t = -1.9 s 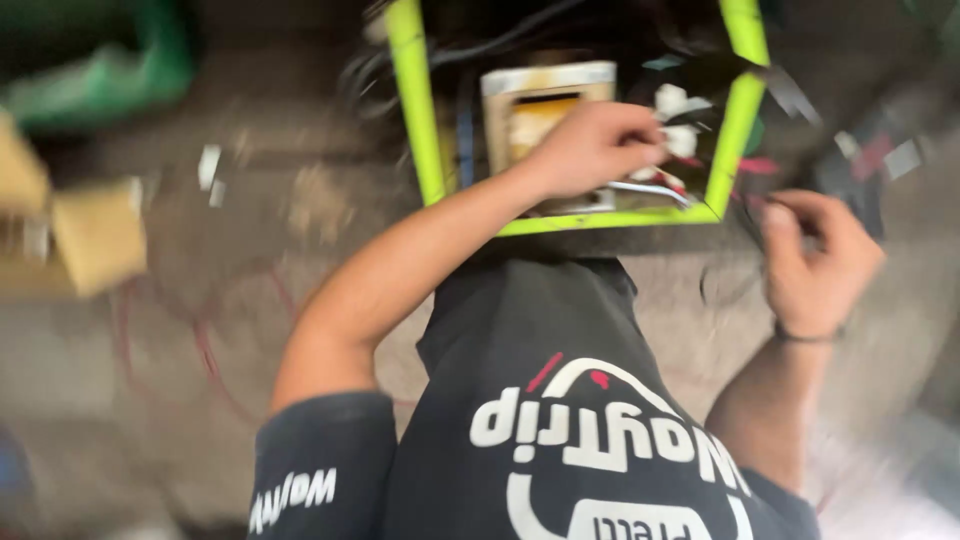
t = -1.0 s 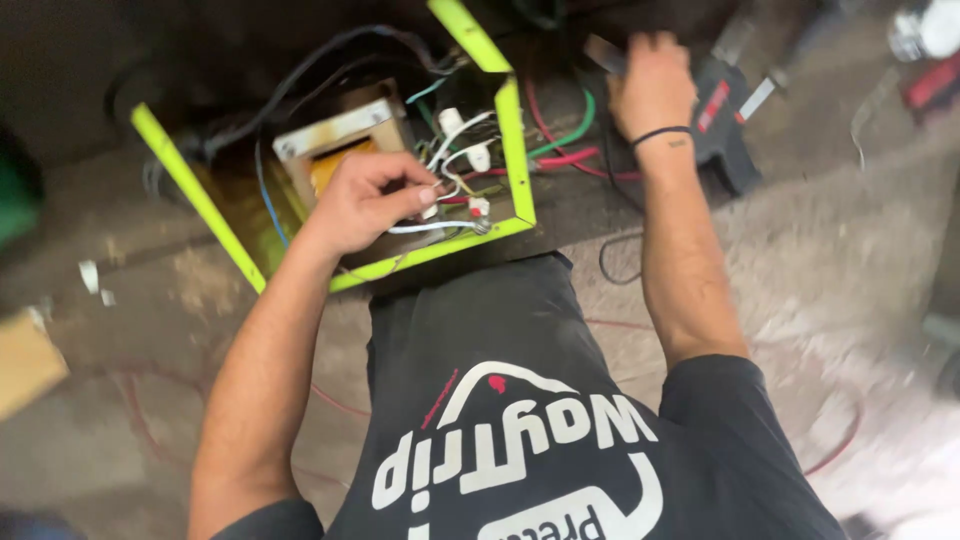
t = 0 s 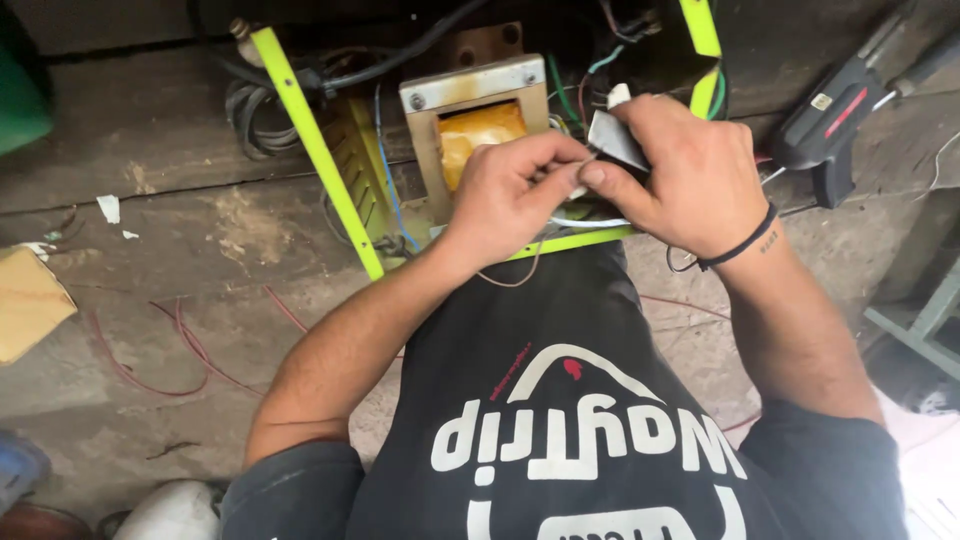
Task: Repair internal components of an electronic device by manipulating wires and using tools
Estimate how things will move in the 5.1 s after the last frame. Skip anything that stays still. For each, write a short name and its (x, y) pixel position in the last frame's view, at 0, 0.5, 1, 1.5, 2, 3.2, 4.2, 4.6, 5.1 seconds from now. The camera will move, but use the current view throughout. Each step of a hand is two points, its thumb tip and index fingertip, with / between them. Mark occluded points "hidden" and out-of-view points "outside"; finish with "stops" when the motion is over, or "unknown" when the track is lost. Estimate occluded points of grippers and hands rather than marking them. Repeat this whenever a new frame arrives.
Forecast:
flat gray metal blade: (618, 139) (753, 64) (617, 137) (624, 145) (611, 153) (619, 152) (625, 161) (614, 152) (638, 119)
left hand: (580, 172)/(588, 172) (580, 178)/(584, 182) (581, 177)/(585, 180) (580, 179)/(581, 182) (579, 179)/(577, 184) (582, 179)/(581, 185) (580, 169)/(597, 141) stops
right hand: (590, 166)/(627, 119) (715, 113)/(706, 120) (643, 137)/(663, 150) (619, 155)/(650, 143) (599, 168)/(651, 158) (599, 167)/(654, 151) (613, 181)/(636, 131) (612, 143)/(619, 143) (636, 128)/(643, 117)

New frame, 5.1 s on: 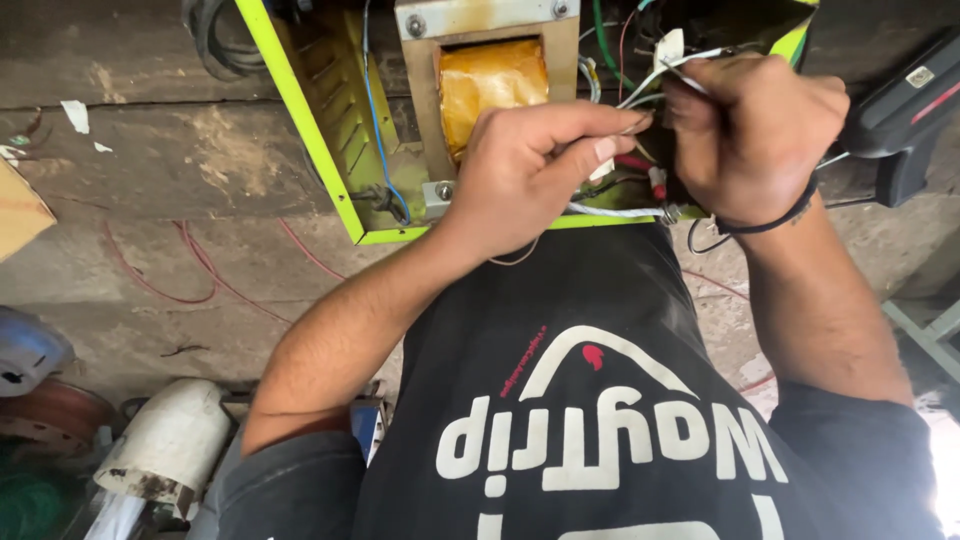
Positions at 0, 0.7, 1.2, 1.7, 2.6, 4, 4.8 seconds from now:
flat gray metal blade: (687, 81) (651, 120) (665, 104) (655, 123) (637, 117) (637, 98) (646, 107)
transformer wires with white tags: (618, 150) (615, 142) (612, 141) (609, 146) (586, 146) (612, 135) (611, 144)
left hand: (613, 133)/(632, 110) (613, 132)/(638, 96) (611, 132)/(631, 103) (613, 134)/(634, 106) (593, 119)/(594, 93) (604, 127)/(623, 91) (599, 128)/(619, 117)
right hand: (682, 92)/(693, 79) (649, 113)/(662, 113) (651, 113)/(670, 99) (653, 118)/(670, 105) (656, 76)/(642, 82) (644, 117)/(652, 125) (644, 116)/(656, 117)

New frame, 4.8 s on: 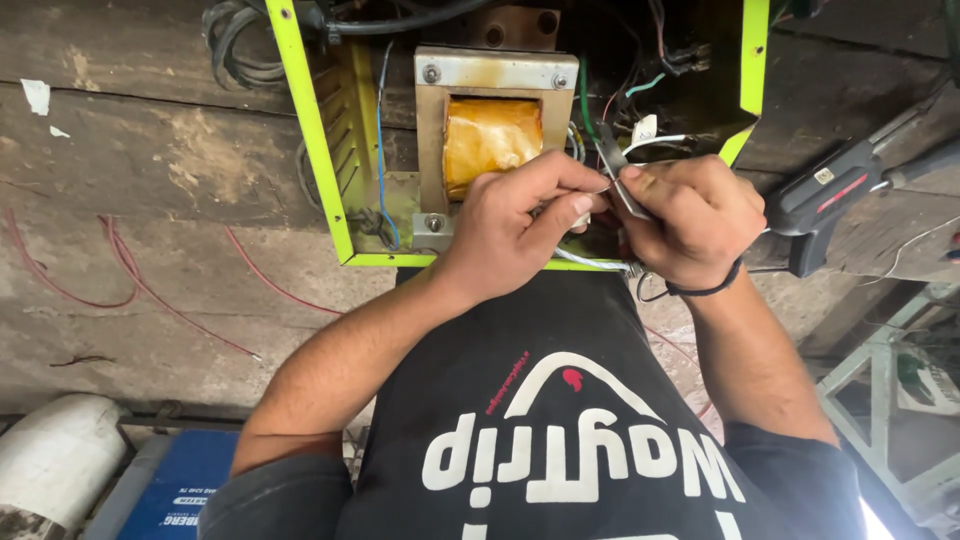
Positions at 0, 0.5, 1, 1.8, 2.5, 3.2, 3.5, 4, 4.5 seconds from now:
flat gray metal blade: (619, 175) (625, 172) (618, 174) (708, 171) (638, 169) (634, 168) (633, 172) (642, 178) (652, 171)
transformer wires with white tags: (594, 204) (592, 203) (591, 206) (601, 197) (599, 189) stops
right hand: (617, 182)/(627, 185) (627, 172)/(632, 182) (617, 183)/(625, 188) (722, 179)/(738, 161) (642, 176)/(648, 160) (632, 180)/(643, 169) (632, 182)/(644, 174) (636, 178)/(651, 176) (638, 185)/(657, 183)

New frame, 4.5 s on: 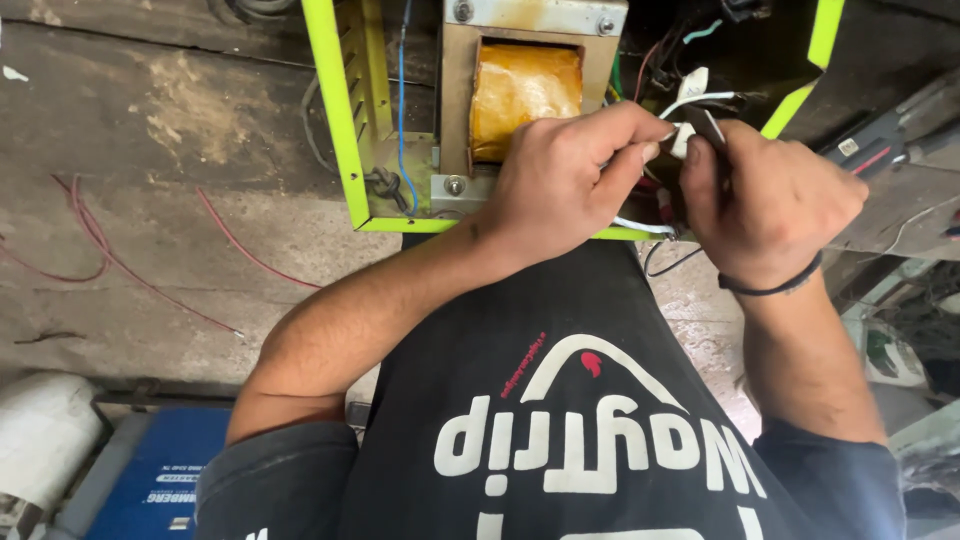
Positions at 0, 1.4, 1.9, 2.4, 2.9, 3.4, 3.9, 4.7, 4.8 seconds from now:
flat gray metal blade: (708, 129) (750, 131) (667, 172) (673, 175) (671, 183) (665, 182) (669, 172) (665, 174) (653, 183)
transformer wires with white tags: (663, 143) (651, 187) (633, 185) (634, 178) (643, 184) (625, 176) (627, 175) (630, 187) (623, 187)
left hand: (642, 146)/(652, 144) (636, 176)/(657, 174) (642, 187)/(645, 189) (644, 187)/(654, 185) (644, 186)/(655, 191) (634, 185)/(632, 195) (634, 187)/(638, 184) (624, 187)/(635, 193) (622, 184)/(620, 186)
right hand: (693, 144)/(709, 144) (657, 195)/(751, 154) (626, 225)/(720, 152) (637, 247)/(721, 151) (622, 226)/(727, 158) (633, 248)/(726, 155) (638, 252)/(723, 132) (644, 247)/(728, 129) (646, 220)/(719, 131)

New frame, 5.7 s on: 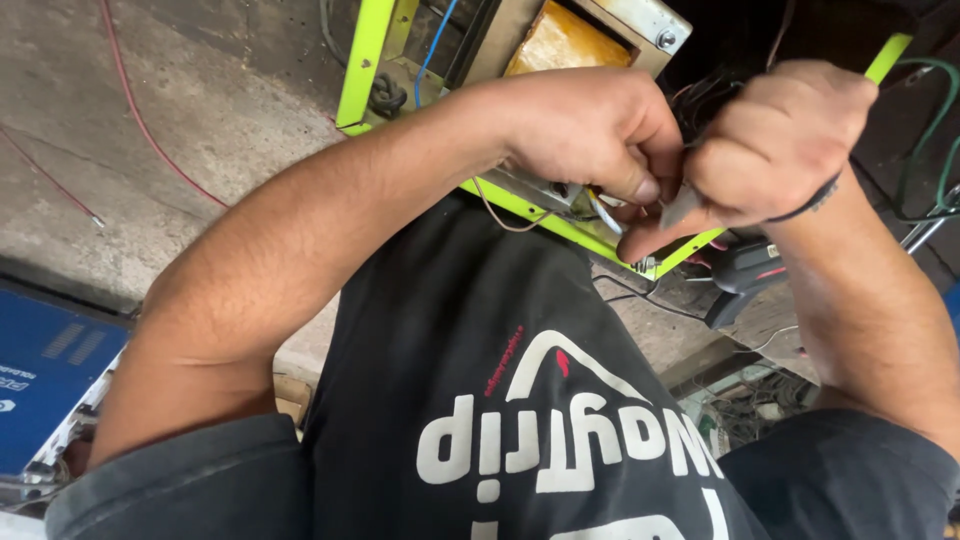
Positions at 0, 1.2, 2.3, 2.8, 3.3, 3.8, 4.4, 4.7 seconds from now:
flat gray metal blade: (679, 206) (676, 208) (674, 213) (673, 204) (665, 213) (662, 204) (672, 195) (714, 211)
transformer wires with white tags: (648, 204) (667, 210) stops
left hand: (638, 200)/(646, 211) (656, 196)/(670, 208) (664, 197)/(672, 189) (658, 193)/(680, 183) (656, 195)/(672, 188) stops
right hand: (655, 251)/(736, 174) (657, 207)/(674, 250) (680, 213)/(682, 201) (664, 203)/(684, 216) (661, 205)/(680, 215) (669, 197)/(690, 244) (686, 199)/(701, 236) (722, 203)/(732, 226)

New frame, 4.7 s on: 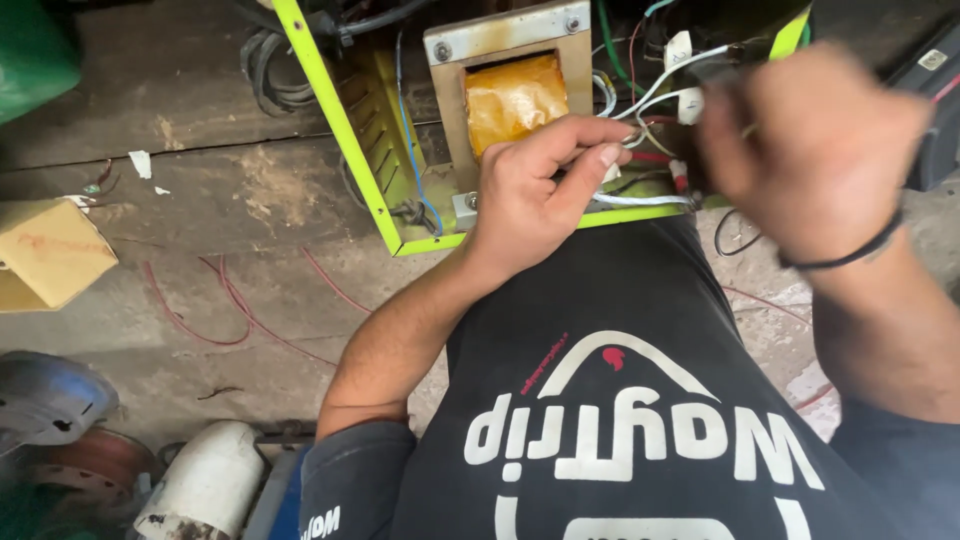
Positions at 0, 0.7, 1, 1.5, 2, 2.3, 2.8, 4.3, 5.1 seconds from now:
transformer wires with white tags: (624, 153) (637, 105) (614, 126) (646, 133) (649, 122) (618, 123) (620, 128) (628, 120) (629, 106)
left hand: (610, 148)/(626, 131) (629, 110)/(633, 85) (593, 133)/(609, 108) (620, 138)/(633, 132) (626, 129)/(630, 115) (579, 117)/(595, 97) (580, 122)/(578, 104) (598, 123)/(598, 113) (596, 121)/(583, 121)
right hand: (723, 90)/(755, 101) (777, 6)/outside outside (826, 18)/(838, 1) (817, 47)/(820, 52) (717, 134)/(719, 110) (644, 165)/(659, 148) (659, 111)/(640, 123) (677, 73)/(701, 107)

